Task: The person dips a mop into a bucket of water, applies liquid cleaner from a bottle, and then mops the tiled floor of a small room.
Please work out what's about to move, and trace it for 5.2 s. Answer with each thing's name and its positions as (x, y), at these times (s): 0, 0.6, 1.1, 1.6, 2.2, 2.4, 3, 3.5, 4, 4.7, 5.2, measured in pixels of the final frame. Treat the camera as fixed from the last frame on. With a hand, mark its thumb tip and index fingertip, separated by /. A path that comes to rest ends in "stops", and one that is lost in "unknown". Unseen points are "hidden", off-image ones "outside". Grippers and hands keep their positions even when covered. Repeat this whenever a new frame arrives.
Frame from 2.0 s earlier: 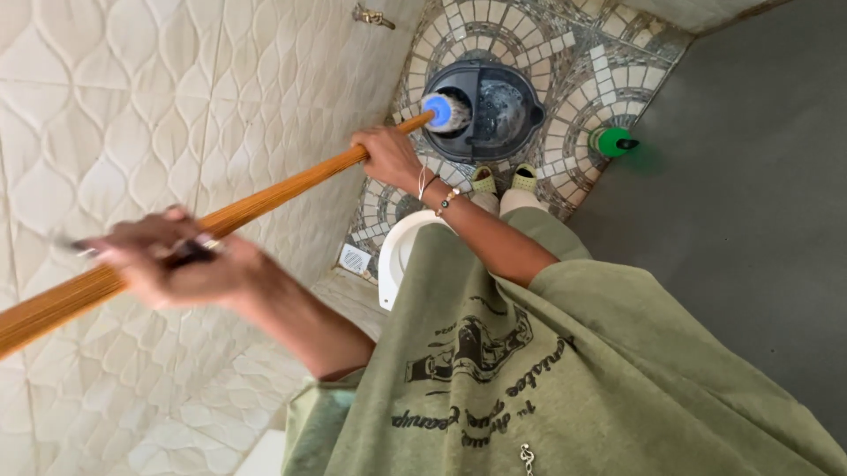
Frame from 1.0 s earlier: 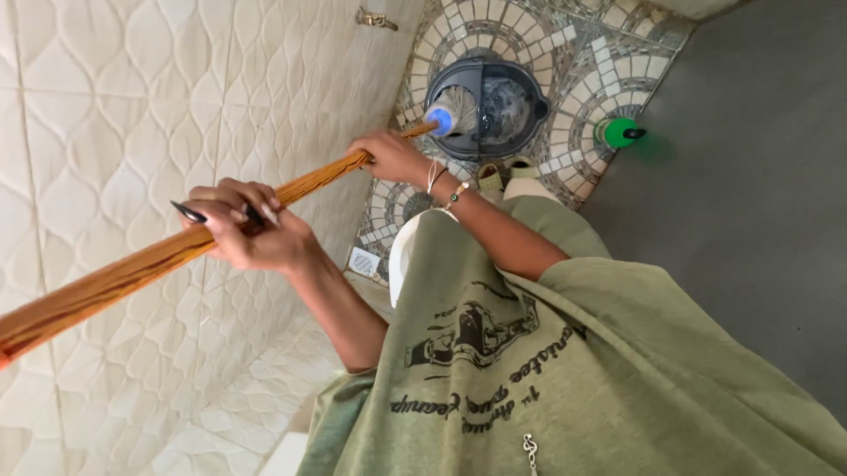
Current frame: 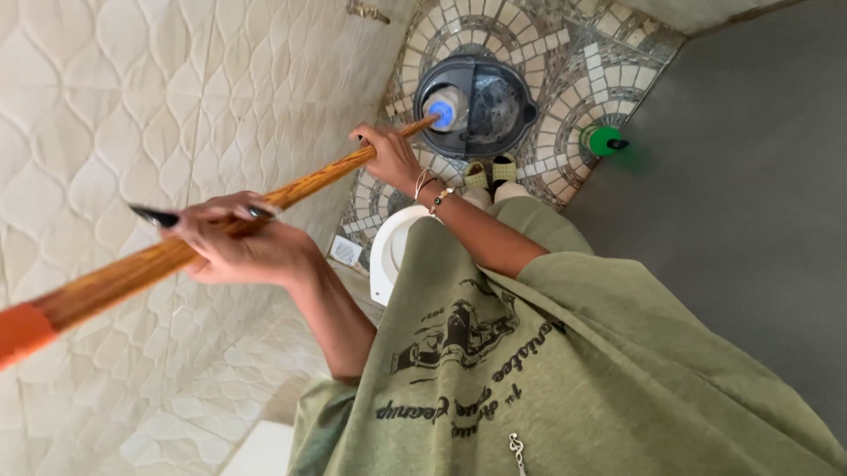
mop with wooden handle and blue head: (337, 169) (339, 177) (329, 168) (330, 148) (319, 182) (322, 192) (326, 192) (333, 189) (335, 189) (326, 192) (324, 195)
dark grey mop bucket with wringer: (474, 108) (474, 108) (474, 108) (474, 108) (474, 108) (474, 108) (474, 108) (474, 108) (474, 108) (474, 108) (442, 134)
left hand: (194, 213)/(205, 217) (274, 205)/(259, 220) (273, 182)/(256, 196) (241, 137)/(231, 143) (161, 235)/(192, 241) (160, 256)/(198, 258) (207, 232)/(219, 257) (259, 236)/(247, 255) (276, 224)/(259, 245) (255, 229)/(240, 250) (249, 229)/(236, 254)
right hand: (368, 153)/(355, 135) (378, 157)/(368, 150) (373, 150)/(367, 142) (371, 138)/(366, 127) (384, 136)/(376, 151) (380, 139)/(375, 150) (388, 134)/(380, 150) (396, 135)/(384, 149) (401, 134)/(390, 147) (389, 133)/(381, 141) (368, 144)/(369, 144)

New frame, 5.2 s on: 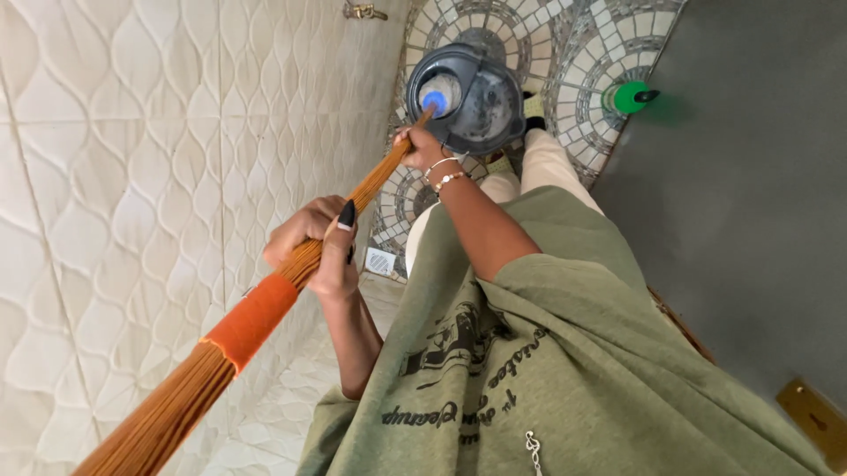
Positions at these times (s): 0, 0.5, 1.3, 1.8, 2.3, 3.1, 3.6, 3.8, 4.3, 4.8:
mop with wooden handle and blue head: (375, 180) (374, 187) (383, 226) (388, 210) (399, 201) (403, 200) (409, 202) (414, 205) (400, 231) (390, 239)
dark grey mop bucket with wringer: (466, 100) (457, 110) (438, 112) (432, 106) (434, 119) stops
left hand: (340, 216)/(330, 245) (337, 230)/(329, 259) (337, 351)/(356, 341) (383, 312)/(379, 335) (370, 300)/(393, 323) (411, 279)/(388, 309) (426, 277)/(405, 310) (443, 287)/(420, 316) (378, 473)/outside outside
right hand: (396, 125)/(397, 124) (386, 138)/(388, 135) (383, 145)/(389, 150) (385, 145)/(388, 150) (402, 135)/(400, 149) (409, 133)/(414, 149) (415, 127)/(418, 144) (412, 123)/(398, 136) (391, 177)/(394, 177) (372, 200)/(370, 209)

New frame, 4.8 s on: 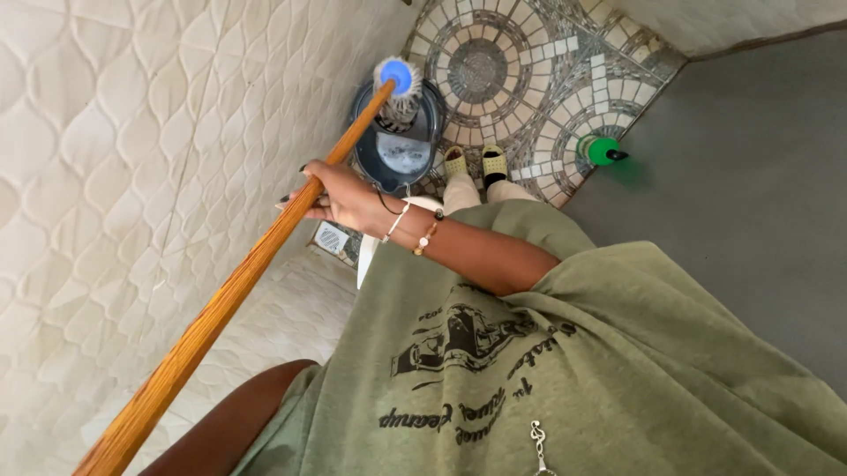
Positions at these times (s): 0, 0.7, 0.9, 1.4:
mop with wooden handle and blue head: (302, 202) (368, 88) (410, 76) (460, 96)
left hand: (157, 456)/(122, 462) (243, 210)/(229, 195) (389, 122)/(375, 113) (427, 227)/(455, 169)
right hand: (309, 171)/(307, 180) (407, 44)/(400, 51) (425, 48)/(412, 51) (461, 65)/(453, 69)

